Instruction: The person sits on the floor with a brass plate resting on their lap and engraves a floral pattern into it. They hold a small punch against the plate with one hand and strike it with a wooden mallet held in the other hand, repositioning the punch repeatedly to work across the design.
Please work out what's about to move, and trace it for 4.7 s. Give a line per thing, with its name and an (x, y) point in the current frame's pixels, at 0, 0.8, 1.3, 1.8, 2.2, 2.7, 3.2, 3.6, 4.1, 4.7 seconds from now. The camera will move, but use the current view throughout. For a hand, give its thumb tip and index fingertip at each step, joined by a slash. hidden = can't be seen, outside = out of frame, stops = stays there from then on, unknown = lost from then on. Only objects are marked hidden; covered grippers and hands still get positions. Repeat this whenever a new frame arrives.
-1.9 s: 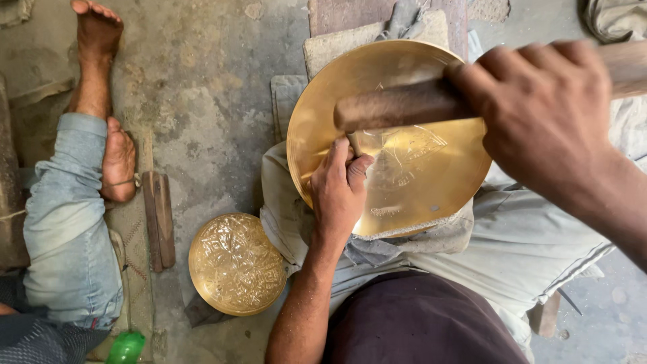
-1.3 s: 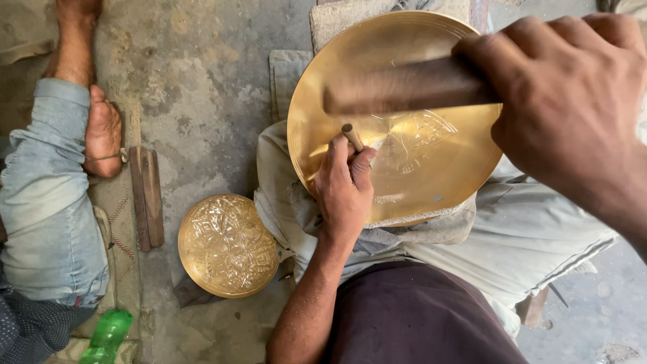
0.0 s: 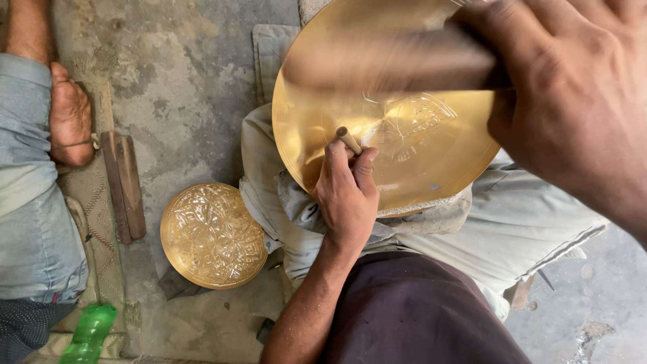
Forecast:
small metal engraving punch: (353, 144) (357, 150) (336, 152) (410, 144) (411, 148) (416, 146) (241, 203) (273, 218) (291, 221) (370, 111)
long wooden mallet stick: (483, 58) (478, 69) (540, 138) (582, 201) (542, 187) (527, 205) (559, 218) (556, 222) (554, 221) (549, 226)
left hand: (373, 147)/(353, 145) (379, 154)/(359, 159) (361, 154)/(345, 154) (412, 161)/(417, 131) (409, 166)/(417, 136) (413, 161)/(420, 131) (259, 202)/(241, 190) (296, 220)/(277, 205) (311, 223)/(293, 207) (389, 118)/(365, 92)
right hand: (505, 78)/(474, 41) (507, 91)/(479, 65) (568, 151)/(553, 92) (540, 216)/(573, 205) (537, 200)/(557, 166) (529, 207)/(544, 176) (530, 212)/(537, 216) (528, 217)/(535, 218) (526, 217)/(530, 219) (524, 222)/(531, 225)

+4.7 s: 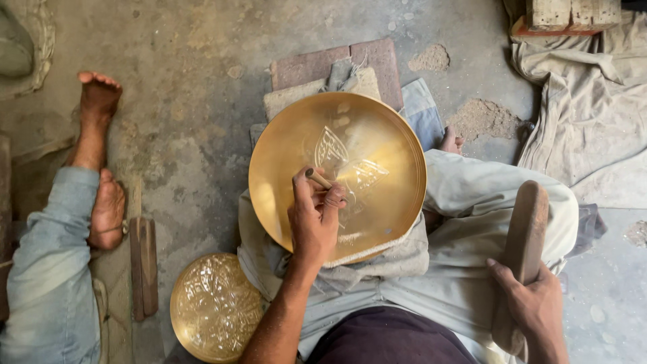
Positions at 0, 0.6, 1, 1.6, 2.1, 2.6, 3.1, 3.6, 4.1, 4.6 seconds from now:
small metal engraving punch: (323, 182) (333, 179) (335, 179) (351, 175) (362, 178) (364, 183) (366, 189) (367, 192) (364, 200) (359, 205)
long wooden mallet stick: (521, 267) (467, 160) (417, 129) (466, 143) (481, 162) (480, 171) (475, 177) (469, 190) (462, 202) (462, 212)
left hand: (338, 185)/(319, 169) (347, 182)/(331, 167) (350, 183)/(336, 181) (361, 188)/(348, 161) (367, 192)/(362, 163) (368, 198)/(368, 170) (368, 204)/(369, 176) (367, 209)/(370, 180) (368, 214)/(370, 185) (361, 218)/(359, 195)
right hand: (494, 265)/(508, 269) (446, 183)/(463, 131) (433, 121)/(408, 97) (467, 154)/(455, 125) (470, 181)/(478, 143) (456, 191)/(469, 158) (455, 200)/(464, 166) (455, 202)/(467, 172) (463, 209)/(464, 175) (470, 220)/(453, 191)

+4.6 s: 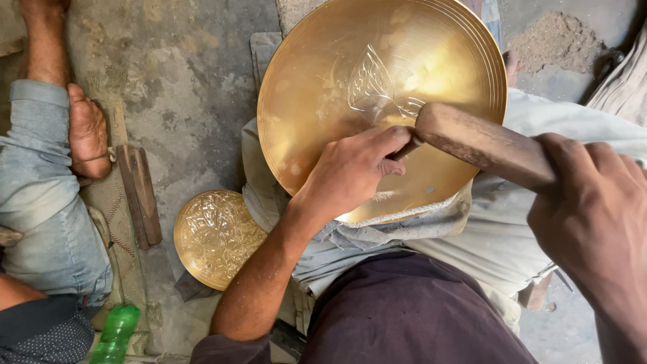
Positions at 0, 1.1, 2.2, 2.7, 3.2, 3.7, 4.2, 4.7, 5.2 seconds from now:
small metal engraving punch: (403, 150) (357, 107) (343, 119) (340, 134) (339, 146) (342, 150) (352, 155) (212, 200) (239, 196)
long wooden mallet stick: (546, 170) (530, 62) (499, 39) (482, 44) (471, 51) (456, 50) (465, 64) (620, 178) (597, 206)
left hand: (403, 166)/(406, 137) (371, 119)/(356, 87) (362, 129)/(340, 113) (358, 139)/(332, 122) (357, 148)/(337, 139) (362, 153)/(343, 155) (372, 158)/(353, 155) (229, 193)/(202, 192) (257, 193)/(233, 183)
right hand: (552, 181)/(540, 142) (536, 72)/(527, 17) (493, 68)/(477, 10) (482, 73)/(457, 8) (481, 68)/(444, 16) (470, 74)/(433, 39) (485, 84)/(456, 49) (571, 197)/(599, 200) (564, 201)/(573, 206)

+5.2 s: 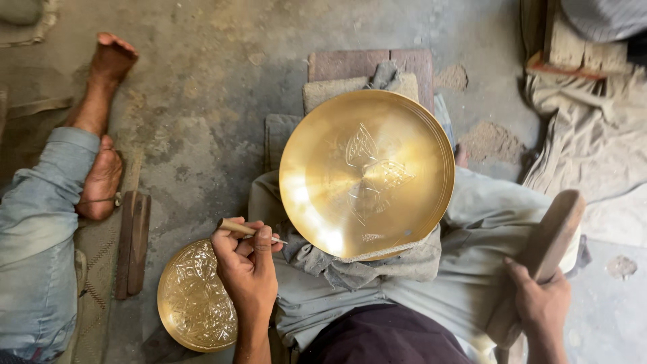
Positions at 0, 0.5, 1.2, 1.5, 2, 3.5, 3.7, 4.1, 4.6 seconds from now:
small metal engraving punch: (249, 232) (252, 264) (269, 259) (273, 256) (287, 240) (360, 169) (393, 173) (404, 174) (410, 175)
long wooden mallet stick: (536, 267) (534, 275) (538, 273) (536, 270) (535, 274) (538, 268) (551, 252) (542, 204) (506, 205)
left hand: (265, 231)/(245, 221) (263, 263)/(246, 249) (284, 260)/(265, 242) (284, 255)/(272, 247) (298, 239)/(287, 230) (372, 181)/(362, 156) (397, 190)/(396, 159) (399, 191)/(409, 164) (398, 190)/(411, 165)
right hand: (511, 262)/(520, 268) (507, 262)/(520, 263) (509, 264)/(518, 262) (507, 265)/(517, 266) (509, 268)/(517, 270) (507, 271)/(522, 273) (521, 263)/(531, 254) (510, 222)/(525, 197) (488, 219)/(509, 190)

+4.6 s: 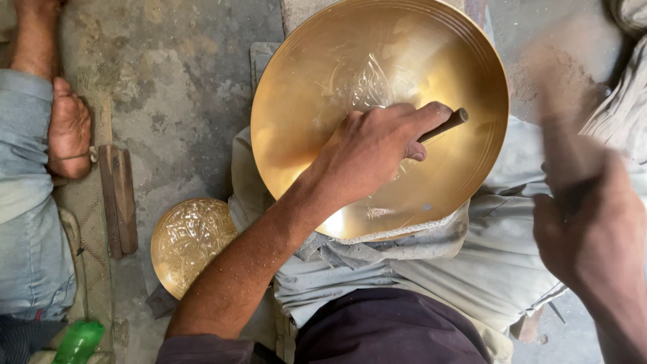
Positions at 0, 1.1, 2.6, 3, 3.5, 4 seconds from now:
small metal engraving punch: (439, 127) (414, 135) (326, 135) (333, 135) (333, 130) (334, 136)
long wooden mallet stick: (576, 172) (593, 163) (559, 98) (453, 76) (458, 62) (461, 64)
left hand: (419, 148)/(443, 113) (410, 157)/(418, 122) (348, 140)/(328, 130) (355, 137)/(337, 139) (358, 139)/(334, 127) (358, 142)/(338, 136)
right hand: (544, 190)/(587, 151) (559, 189)/(544, 167) (545, 155)/(554, 106) (480, 74)/(455, 14) (491, 84)/(451, 29) (465, 94)/(431, 29)

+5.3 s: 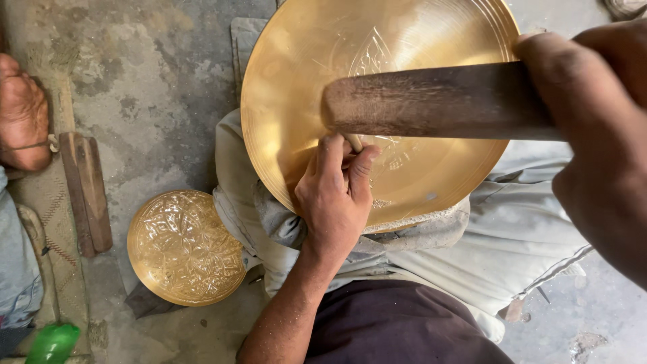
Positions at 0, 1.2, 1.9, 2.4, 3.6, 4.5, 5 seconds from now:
small metal engraving punch: (355, 143) (414, 100) (382, 97) hidden (399, 97) (419, 89) (407, 81)
long wooden mallet stick: (521, 99) outside (598, 47) (550, 62) (639, 63) (628, 113) (624, 115)
left hand: (377, 147)/(359, 144) (421, 127)/(423, 88) (403, 110)/(382, 90) (370, 134)/(351, 127) (414, 115)/(389, 103) (423, 112)/(427, 67) (420, 108)/(416, 65)
right hand: (575, 113)/(525, 41) (610, 165)/outside (616, 65)/outside (514, 77)/(448, 12) (639, 77)/(603, 11) (608, 126)/(635, 69) (617, 128)/(613, 71)

